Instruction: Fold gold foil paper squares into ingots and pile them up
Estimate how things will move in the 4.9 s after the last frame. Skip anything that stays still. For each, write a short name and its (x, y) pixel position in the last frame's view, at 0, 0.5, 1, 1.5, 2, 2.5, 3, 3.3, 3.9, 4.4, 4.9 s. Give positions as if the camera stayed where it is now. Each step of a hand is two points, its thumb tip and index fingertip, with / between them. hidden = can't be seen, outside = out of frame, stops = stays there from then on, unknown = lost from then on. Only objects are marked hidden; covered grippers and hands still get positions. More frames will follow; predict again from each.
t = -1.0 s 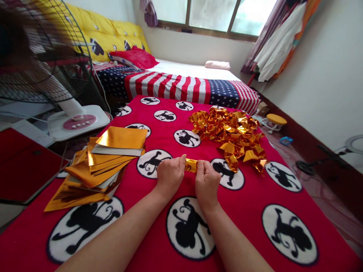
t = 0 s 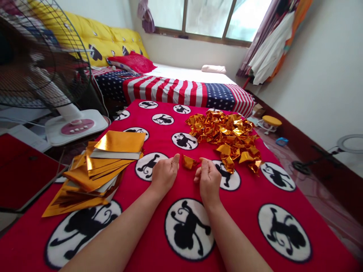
gold foil paper ingot: (189, 162) (188, 163) (187, 158) (187, 154) (183, 129) (188, 123) stops
gold foil square with grey back: (120, 141) (120, 141) (120, 141) (120, 141) (120, 141) (120, 141) (120, 141) (129, 141) (126, 141) (177, 156) (198, 178)
left hand: (179, 155)/(177, 172) (179, 156)/(179, 151) (176, 153)/(177, 152) (178, 155)/(176, 163) (176, 129)/(176, 135) (183, 127)/(184, 126) (179, 140)/(180, 136) (135, 139)/(127, 130) (128, 146)/(128, 143) (173, 140)/(175, 145) (174, 158)/(178, 153)
right hand: (204, 160)/(198, 160) (200, 162)/(195, 161) (197, 165)/(193, 160) (195, 164)/(192, 156) (195, 165)/(191, 159) (195, 164)/(191, 159) (195, 165)/(191, 161) (194, 165)/(190, 163) (194, 165)/(189, 165) (196, 165)/(199, 153) (202, 166)/(201, 155)

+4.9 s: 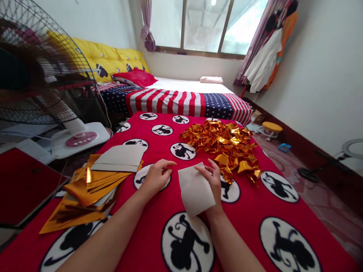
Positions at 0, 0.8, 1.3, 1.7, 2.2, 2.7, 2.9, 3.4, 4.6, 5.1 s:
gold foil square with grey back: (196, 189) (183, 167) (185, 170) (183, 176) (185, 170) (185, 170) (185, 169) (186, 175) stops
left hand: (172, 169)/(176, 164) (174, 171)/(177, 174) (178, 176)/(184, 174) (179, 182)/(183, 179) (180, 174)/(182, 176) (181, 175)/(181, 170) (181, 174)/(178, 160) (182, 174)/(183, 169) (180, 171)/(184, 173) (179, 170)/(183, 174)
right hand: (200, 177)/(198, 166) (192, 176)/(188, 171) (194, 179)/(187, 174) (187, 185)/(183, 182) (194, 174)/(194, 179) (195, 173)/(202, 168) (194, 172)/(196, 176) (196, 171)/(197, 179) stops

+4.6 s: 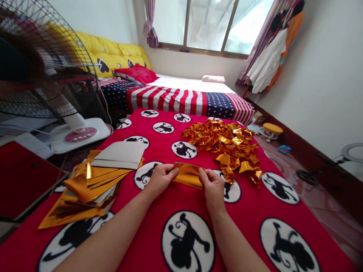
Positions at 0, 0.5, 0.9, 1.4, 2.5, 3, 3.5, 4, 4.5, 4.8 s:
gold foil square with grey back: (188, 175) (188, 175) (188, 175) (188, 175) (196, 170) (188, 162) (184, 162) (190, 161) (187, 173) (185, 175)
left hand: (181, 169)/(185, 171) (181, 169)/(184, 173) (181, 168)/(184, 172) (180, 167)/(176, 177) (182, 167)/(183, 170) (178, 161)/(177, 159) (191, 171)/(188, 177) (181, 165)/(175, 174) (180, 166)/(182, 165) (178, 165)/(179, 167)
right hand: (200, 170)/(200, 179) (200, 170)/(199, 179) (200, 170)/(199, 178) (201, 170)/(199, 177) (186, 174)/(185, 183) (198, 169)/(197, 176) (194, 170)/(193, 180) (199, 170)/(198, 179) (200, 171)/(197, 172) (200, 171)/(199, 174)

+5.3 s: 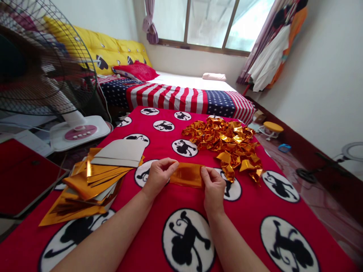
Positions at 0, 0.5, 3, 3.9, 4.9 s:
gold foil square with grey back: (187, 175) (185, 177) (192, 179) (177, 176) (193, 180)
left hand: (179, 164)/(179, 167) (177, 164)/(177, 169) (178, 173)/(179, 170) (220, 181)/(214, 161) (184, 177)/(191, 163)
right hand: (202, 168)/(200, 171) (201, 168)/(199, 173) (155, 178)/(177, 160) unknown

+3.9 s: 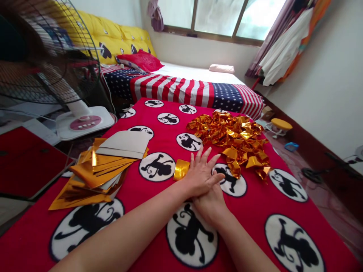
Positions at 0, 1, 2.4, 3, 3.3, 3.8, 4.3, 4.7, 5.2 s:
gold foil square with grey back: (182, 170) (199, 174) (192, 173) (189, 172) (196, 166) (185, 170) (187, 181) (190, 165) (190, 165)
left hand: (227, 177)/(221, 156) (189, 172)/(197, 157) (193, 178)/(198, 163) (180, 162)/(184, 156) (182, 164)/(185, 152) (180, 158)/(178, 144) (191, 173)/(192, 155) (186, 165)/(185, 152) (186, 167)/(186, 153)

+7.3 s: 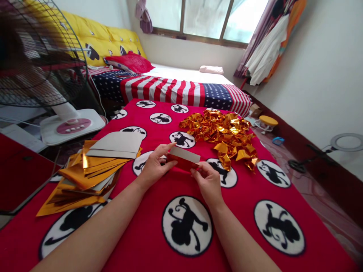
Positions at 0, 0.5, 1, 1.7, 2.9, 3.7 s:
left hand: (177, 161)/(176, 143) (177, 164)/(181, 165) (181, 173)/(184, 175) (177, 173)/(181, 174) (171, 167)/(170, 171) (169, 166)/(166, 171)
right hand: (192, 169)/(191, 168) (196, 168)/(197, 157) (198, 170)/(193, 160) (191, 173)/(188, 172) (197, 171)/(196, 175) (197, 170)/(197, 175)

